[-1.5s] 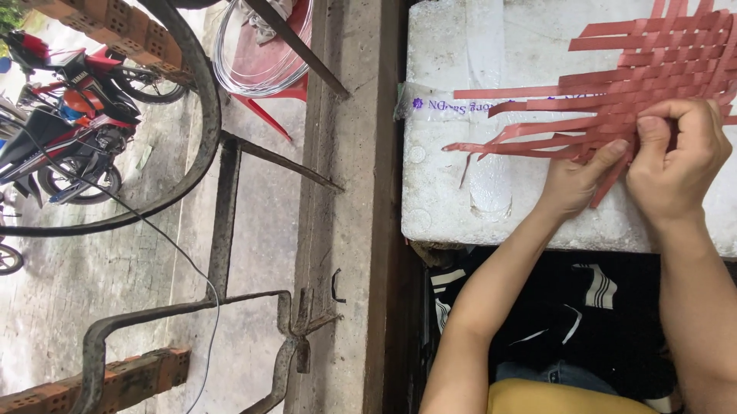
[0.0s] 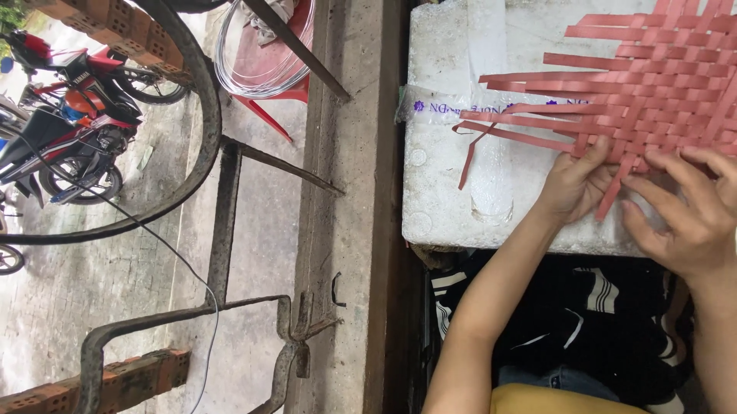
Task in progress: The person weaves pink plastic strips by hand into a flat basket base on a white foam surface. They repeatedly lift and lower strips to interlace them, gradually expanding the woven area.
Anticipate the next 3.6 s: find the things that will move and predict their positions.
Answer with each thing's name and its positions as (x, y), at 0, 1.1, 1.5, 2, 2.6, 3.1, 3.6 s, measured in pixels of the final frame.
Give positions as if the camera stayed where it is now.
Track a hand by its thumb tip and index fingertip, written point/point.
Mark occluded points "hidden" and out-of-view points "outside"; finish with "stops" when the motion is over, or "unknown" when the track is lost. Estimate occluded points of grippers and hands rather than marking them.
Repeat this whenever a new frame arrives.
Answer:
pink woven strip basket base: (670, 85) (681, 82) (684, 81) (704, 63) (662, 72) (644, 73) (652, 84)
left hand: (606, 139)/(636, 129) (594, 147)/(640, 140) (584, 145)/(630, 150) (658, 164)/(690, 105) (585, 129)/(562, 112) (573, 125)/(558, 118) (585, 130)/(541, 109)
right hand: (626, 194)/(629, 181) (638, 171)/(658, 149) (621, 173)/(634, 142) (690, 163)/(696, 96) outside outside/(730, 148) unknown

